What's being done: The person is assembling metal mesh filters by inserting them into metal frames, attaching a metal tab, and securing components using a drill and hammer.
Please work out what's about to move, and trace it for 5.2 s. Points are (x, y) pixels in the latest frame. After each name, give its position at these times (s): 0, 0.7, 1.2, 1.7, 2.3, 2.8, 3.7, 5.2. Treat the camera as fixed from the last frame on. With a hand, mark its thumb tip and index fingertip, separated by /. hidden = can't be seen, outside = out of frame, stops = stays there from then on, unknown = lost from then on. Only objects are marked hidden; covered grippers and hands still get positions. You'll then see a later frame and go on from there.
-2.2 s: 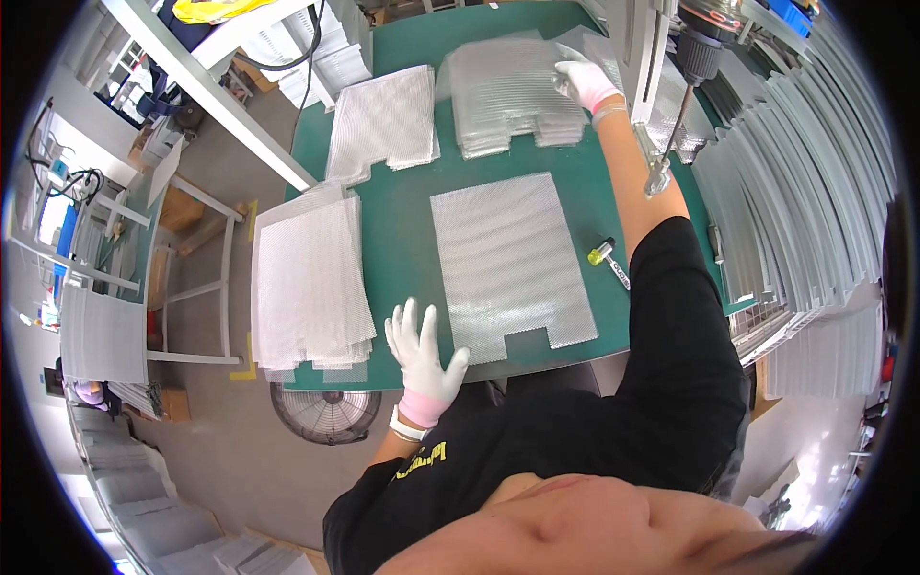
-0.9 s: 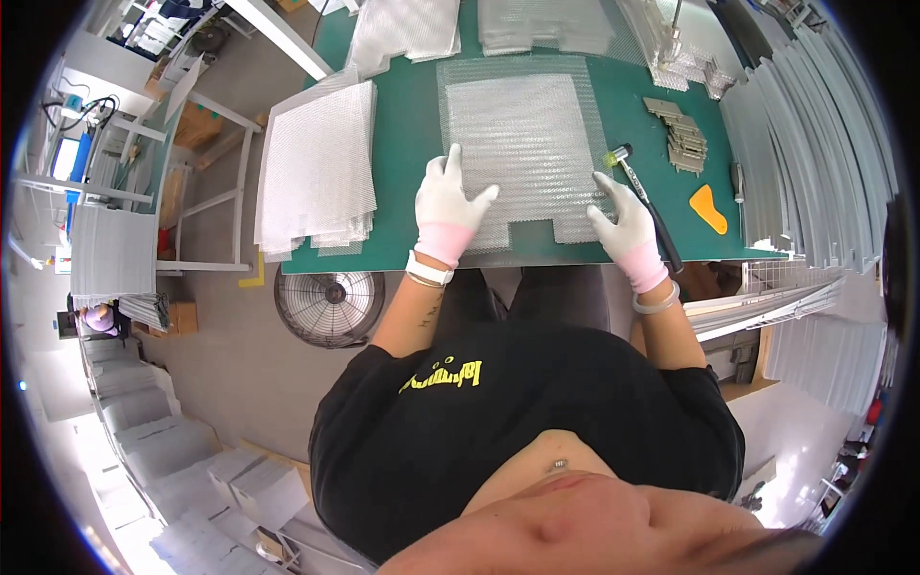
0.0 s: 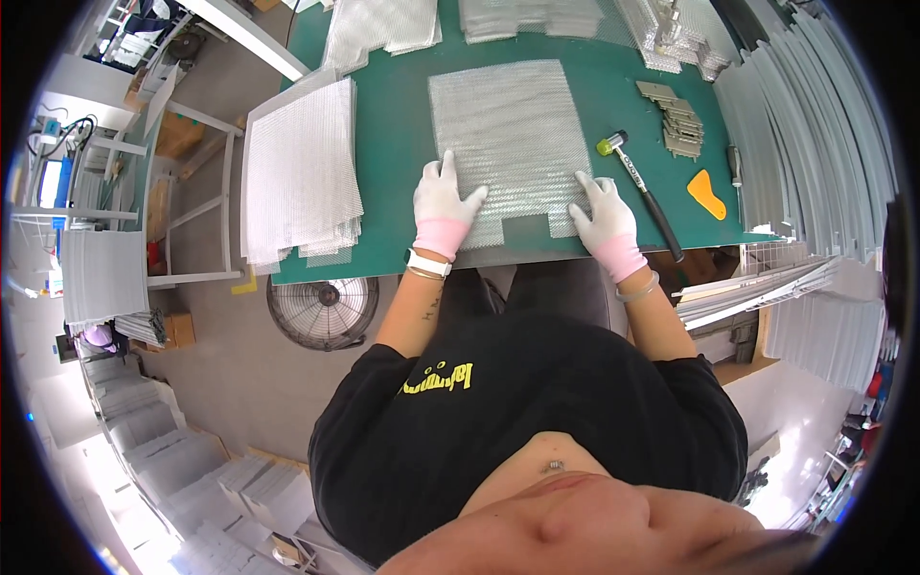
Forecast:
thin pale notched mesh sheet: (302, 167) (302, 167) (298, 171) (288, 172) (426, 121) (514, 138) (509, 147) (503, 146)
shiny silver layered mesh panel: (681, 29) (681, 29) (681, 29) (681, 29) (681, 29) (681, 29) (681, 29) (667, 12)
left hand: (483, 189)/(445, 152) (485, 184)/(464, 150) (490, 178)/(473, 146) (489, 177)/(467, 147) (461, 168)/(443, 141) (410, 177)/(427, 165) (474, 197)/(445, 160) (485, 185)/(468, 153)
right hand: (574, 207)/(581, 172) (593, 194)/(598, 168) (332, 173)/(340, 142) (312, 162)/(312, 144) (524, 43)/(511, 25) (590, 119)/(593, 85) (564, 139)/(567, 105) outside

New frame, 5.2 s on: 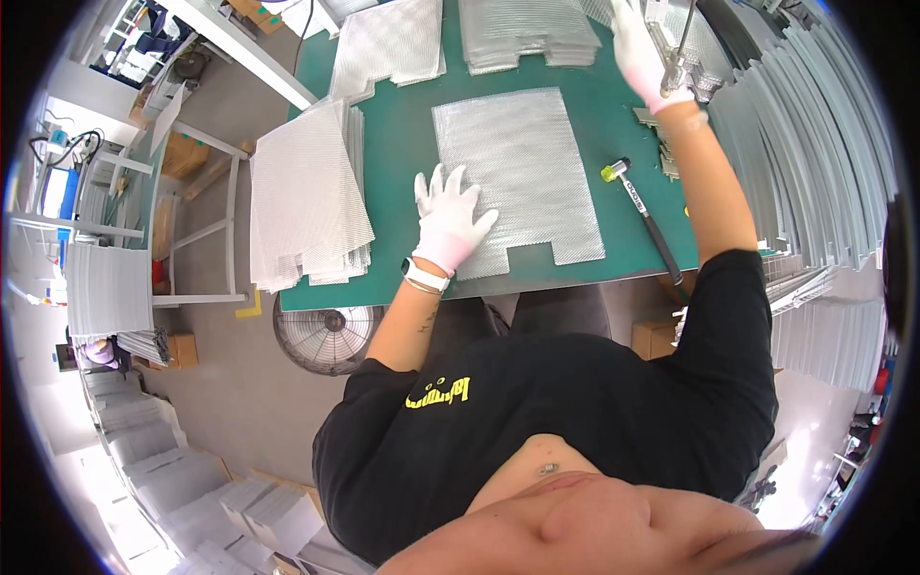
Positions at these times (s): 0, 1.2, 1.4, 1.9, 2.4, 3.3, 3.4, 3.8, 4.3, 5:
shiny silver layered mesh panel: (676, 46) (520, 175) (521, 176) (520, 176) (527, 203) stops
small olive-grey metal tab: hidden hidden hidden hidden (660, 108) (541, 300) (540, 302) (536, 309) (535, 300) (530, 303)
left hand: (496, 213)/(481, 181) (494, 183)/(456, 132) (496, 188)/(461, 138) (493, 189)/(459, 141) (498, 217)/(479, 165) (506, 286)/(514, 293) (506, 285)/(515, 292) (500, 285)/(511, 293) (512, 290)/(519, 296) (519, 296)/(526, 302)
right hand: (618, 27)/(629, 6) (590, 223)/(599, 198) (585, 229)/(594, 206) (588, 226)/(596, 206) (651, 117)/(663, 96) (548, 298)/(545, 297) (549, 299)/(545, 297) (540, 307)/(542, 305) (542, 299)/(540, 301) (563, 288)/(556, 294)

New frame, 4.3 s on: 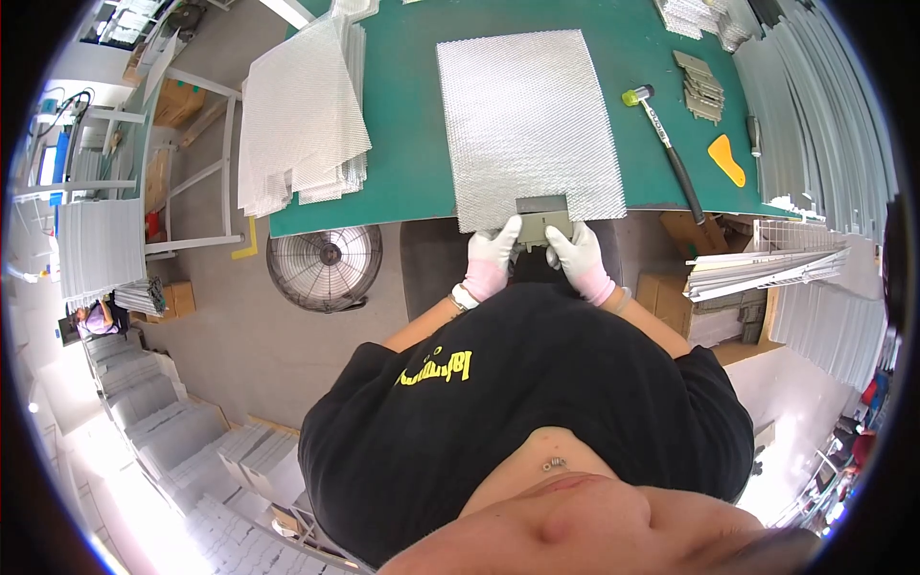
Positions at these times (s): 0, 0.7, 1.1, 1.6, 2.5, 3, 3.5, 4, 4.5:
shiny silver layered mesh panel: (529, 124) (534, 123) (540, 124) (537, 151) (540, 148) (538, 135) (565, 128) (537, 69) (537, 69)
small olive-grey metal tab: (542, 227) (536, 231) (545, 224) (600, 227) (580, 227) (558, 219) (570, 209) (533, 133) (533, 133)
bendable aluminium frame strip: hidden hidden hidden hidden hidden hidden (771, 280) (766, 265) (630, 191)
left hand: (517, 216)/(525, 224) (524, 223)/(532, 231) (538, 247)/(543, 237) (590, 220)/(605, 185) (564, 210)/(585, 190) (456, 104)/(445, 90) (548, 232)/(569, 190) (572, 260)/(586, 246) (555, 180)/(573, 170)
right hand: (549, 226)/(547, 230) (572, 217)/(564, 224) (549, 231)/(534, 237) (597, 212)/(587, 210) (570, 215)/(558, 217) (607, 171)/(628, 150) (708, 284)/(713, 295) (718, 244)/(701, 256) (669, 234)/(630, 231)

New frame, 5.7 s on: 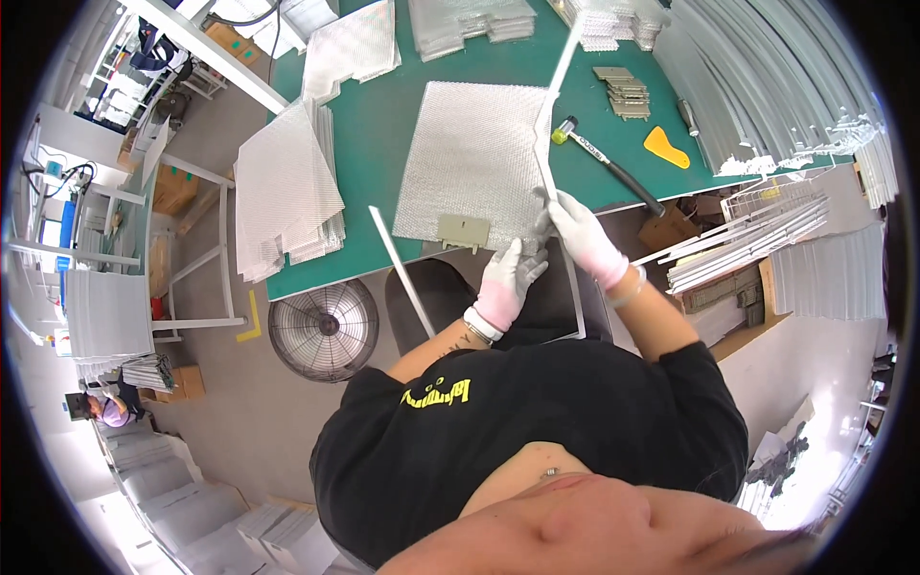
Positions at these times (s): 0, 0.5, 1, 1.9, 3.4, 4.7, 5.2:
shiny silver layered mesh panel: (474, 161) (457, 116) (457, 119) (458, 112) (469, 116) (479, 89) (356, 88)
small olive-grey metal tab: (463, 230) (468, 168) (466, 162) (463, 161) (486, 165) (516, 192) (412, 213)
bendable aluminium frame strip: (561, 237) (570, 236) (572, 239) (567, 239) (584, 221) (597, 258) (507, 310)
left hand: (513, 238)/(525, 233) (529, 154)/(537, 149) (529, 149)/(532, 144) (523, 146)/(528, 142) (479, 201)/(473, 184) (427, 229)/(386, 196) (303, 277)/(286, 253)
right hand: (550, 203)/(540, 190) (561, 199)/(555, 170) (557, 205)/(558, 173) (552, 207)/(553, 174) (538, 149)/(543, 148) (588, 179)/(582, 156) (514, 173)/(490, 111)

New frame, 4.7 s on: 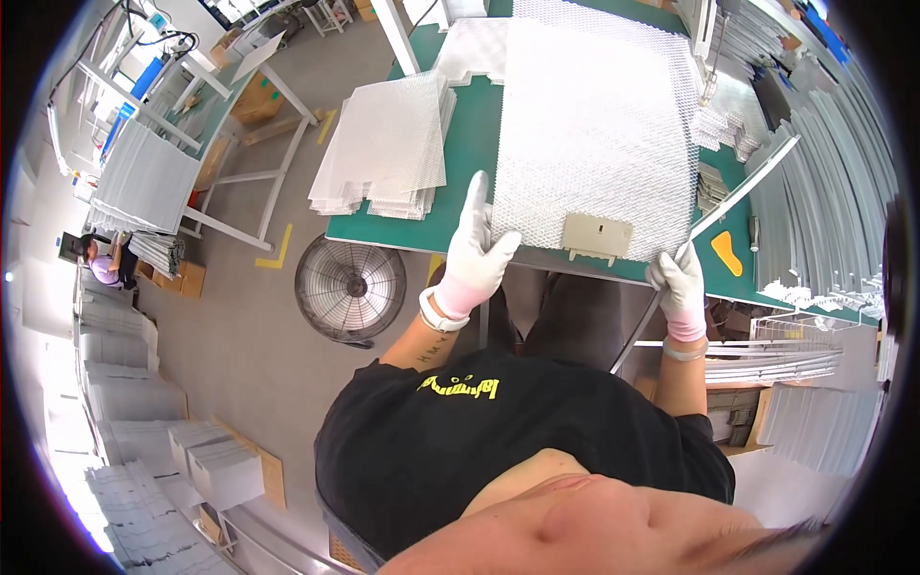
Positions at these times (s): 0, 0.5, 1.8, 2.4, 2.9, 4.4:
shiny silver layered mesh panel: (597, 137) (508, 82) outside (570, 11) (576, 18) (570, 40)
small olive-grey metal tab: (597, 237) (516, 216) (589, 110) (587, 128) (584, 136) (577, 147)
bendable aluminium frame strip: (644, 319) (570, 329) (568, 216) (565, 217) (572, 212) (565, 206)
left hand: (518, 235)/(490, 191) (397, 225)/(386, 198) (502, 106)/(499, 98) (493, 105)/(495, 93) (483, 97)/(483, 87) (494, 125)/(492, 109)
right hand: (663, 250)/(664, 230) (624, 218)/(620, 160) (673, 133)/(683, 155) (677, 132)/(684, 141) (686, 136)/(690, 133) (667, 158)/(669, 138)

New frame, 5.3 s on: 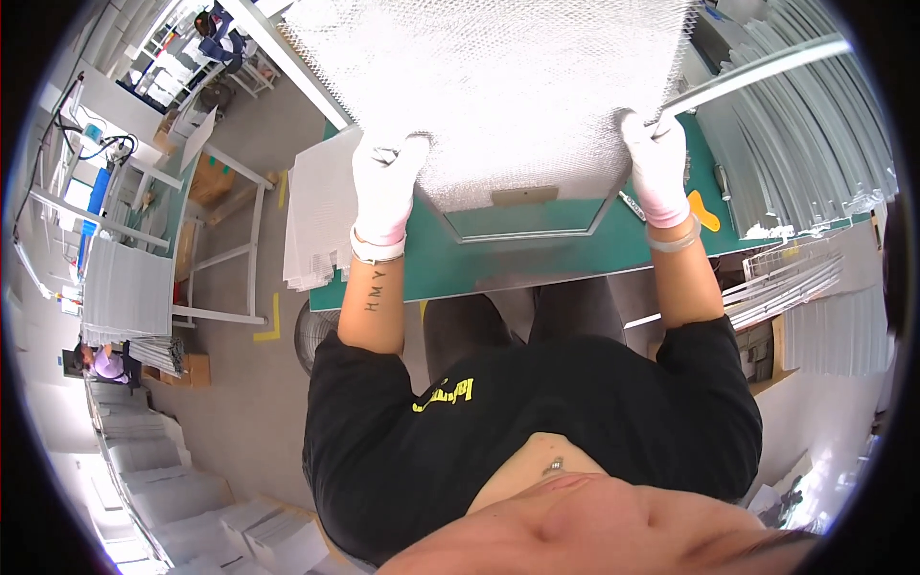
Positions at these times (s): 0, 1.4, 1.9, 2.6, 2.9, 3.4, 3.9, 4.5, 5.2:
shiny silver layered mesh panel: (503, 79) (506, 110) (503, 132) (507, 172) (534, 288) (542, 324) (545, 326) (548, 319) (521, 170)
small olive-grey metal tab: (525, 196) (522, 204) (519, 212) (512, 212) (510, 221) (523, 237) hidden hidden (517, 207)
bendable aluminium frame strip: (525, 236) (524, 226) (518, 224) (512, 215) (507, 218) (524, 226) (560, 217) (576, 216) (517, 210)
left hand: (419, 139)/(411, 136) (417, 168)/(411, 169) (440, 187)/(429, 170) (414, 194)/(418, 170) (468, 300)/(482, 284) (468, 267)/(483, 248) (551, 257)/(566, 231) (569, 230)/(576, 226) (442, 180)/(366, 138)
right hand: (613, 113)/(624, 123) (618, 138)/(626, 149) (603, 153)/(604, 143) (635, 115)/(623, 116) (670, 300)/(659, 279) (668, 356)/(673, 332) (673, 380)/(656, 329) (671, 352)/(657, 303) (639, 129)/(630, 118)

